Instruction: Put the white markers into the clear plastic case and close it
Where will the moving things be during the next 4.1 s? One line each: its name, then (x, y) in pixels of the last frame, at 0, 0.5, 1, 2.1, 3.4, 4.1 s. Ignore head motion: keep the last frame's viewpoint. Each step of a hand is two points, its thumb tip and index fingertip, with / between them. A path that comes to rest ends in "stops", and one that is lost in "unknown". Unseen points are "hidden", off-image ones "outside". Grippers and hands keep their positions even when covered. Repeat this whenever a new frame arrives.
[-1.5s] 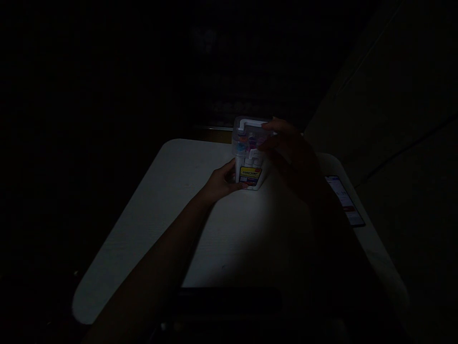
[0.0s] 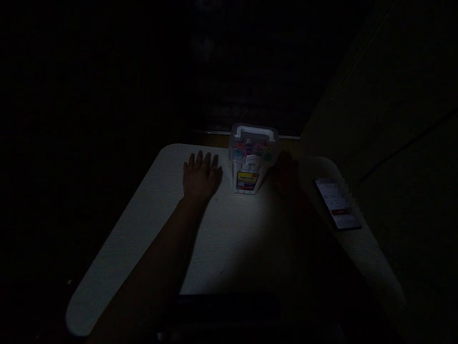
left hand: (215, 168)/(210, 154) (221, 174)/(216, 162) unknown
right hand: (273, 163)/(276, 152) (271, 170)/(274, 162) (270, 170)/(273, 162) (261, 158)/(245, 144) (251, 166)/(246, 168) (264, 161)/(267, 130)

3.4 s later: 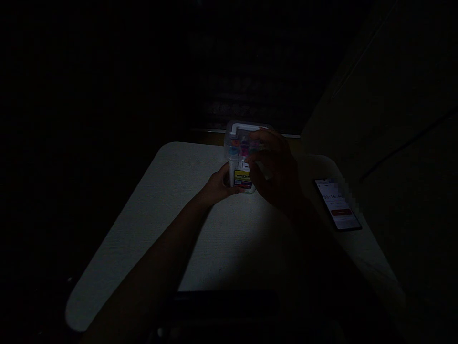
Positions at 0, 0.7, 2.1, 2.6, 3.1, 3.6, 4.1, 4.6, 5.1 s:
clear plastic case: (245, 160) (249, 162) (250, 167) (250, 166) (251, 167) (246, 161) (242, 160) (239, 163) (239, 167)
smartphone: (337, 204) (337, 204) (343, 219) (327, 199) (320, 190) (319, 185) stops
left hand: (245, 191)/(241, 166) (245, 196)/(245, 173) (247, 196)/(246, 169) (247, 196)/(247, 169) (247, 196)/(247, 169) (246, 190)/(241, 163) (242, 183)/(234, 156) (228, 171)/(216, 150) unknown
right hand: (251, 164)/(245, 166) (263, 159)/(266, 128) (317, 182)/(319, 174) (306, 175)/(310, 168) (300, 164)/(303, 159) (290, 141)/(291, 126) (253, 155)/(249, 138) (269, 149)/(265, 155) (260, 160)/(256, 163)

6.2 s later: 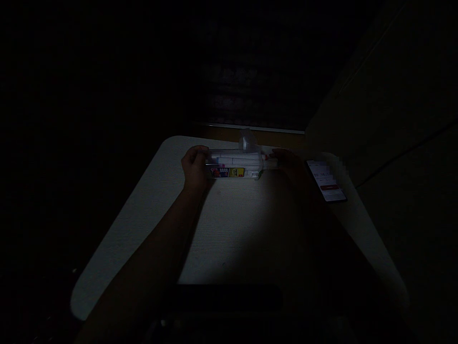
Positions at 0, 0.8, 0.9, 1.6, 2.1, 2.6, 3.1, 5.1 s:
bunch of white markers: (242, 164) (243, 167) (242, 168) (249, 170) (269, 174) stops
left hand: (206, 153)/(208, 152) (207, 154)/(209, 152) (208, 154)/(210, 152) (209, 153)/(211, 152) (206, 154)/(209, 152) (200, 150)/(204, 150) (199, 152)/(203, 151) (196, 155)/(201, 149)
right hand: (274, 162)/(270, 153) (259, 171)/(261, 162) (258, 171)/(260, 163) (268, 175)/(266, 166) (272, 182)/(271, 168) (256, 195)/(265, 164) (255, 194)/(265, 162) (262, 178)/(250, 165)

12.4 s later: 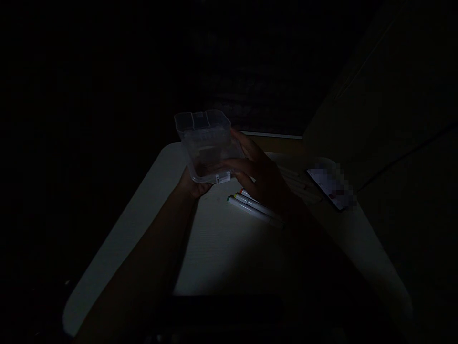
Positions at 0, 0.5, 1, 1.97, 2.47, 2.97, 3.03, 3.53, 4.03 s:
clear plastic case: (211, 153) (208, 151) (208, 151) (210, 151) (213, 152) (217, 154) (217, 154) (221, 155) (222, 159)
white marker with green cap: hidden (276, 164) (275, 164) (279, 170) (303, 122) (296, 132) (294, 136) (249, 164) (240, 169)
right hand: (238, 171)/(220, 164) (263, 165)/(267, 149) (264, 172)/(261, 167) (273, 167)/(268, 164) (300, 130)/(307, 104) (286, 147)/(302, 105) (287, 144)/(308, 106) (262, 165)/(253, 159) (263, 172)/(250, 170)

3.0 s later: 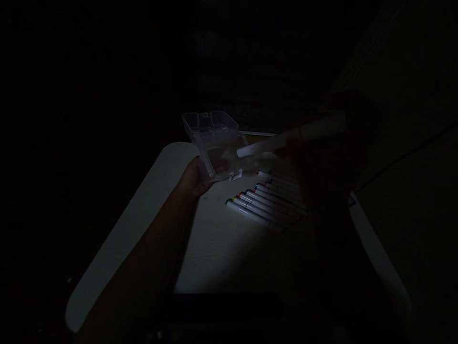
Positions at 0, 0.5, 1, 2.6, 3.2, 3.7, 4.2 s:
white marker with green cap: (293, 136) (249, 164) (240, 169) (232, 162) (233, 163) (230, 164) (227, 164)
white marker with dark cap: hidden hidden hidden hidden (304, 140) (271, 145) (251, 158)
left hand: (207, 156)/(218, 151) (209, 156)/(220, 150) (205, 154)/(214, 153) (202, 153)/(211, 151) (203, 154)/(211, 152) (202, 154)/(210, 152) (202, 154)/(205, 153)
right hand: (286, 144)/(307, 106) (262, 164)/(253, 159) (263, 171)/(250, 170) unknown

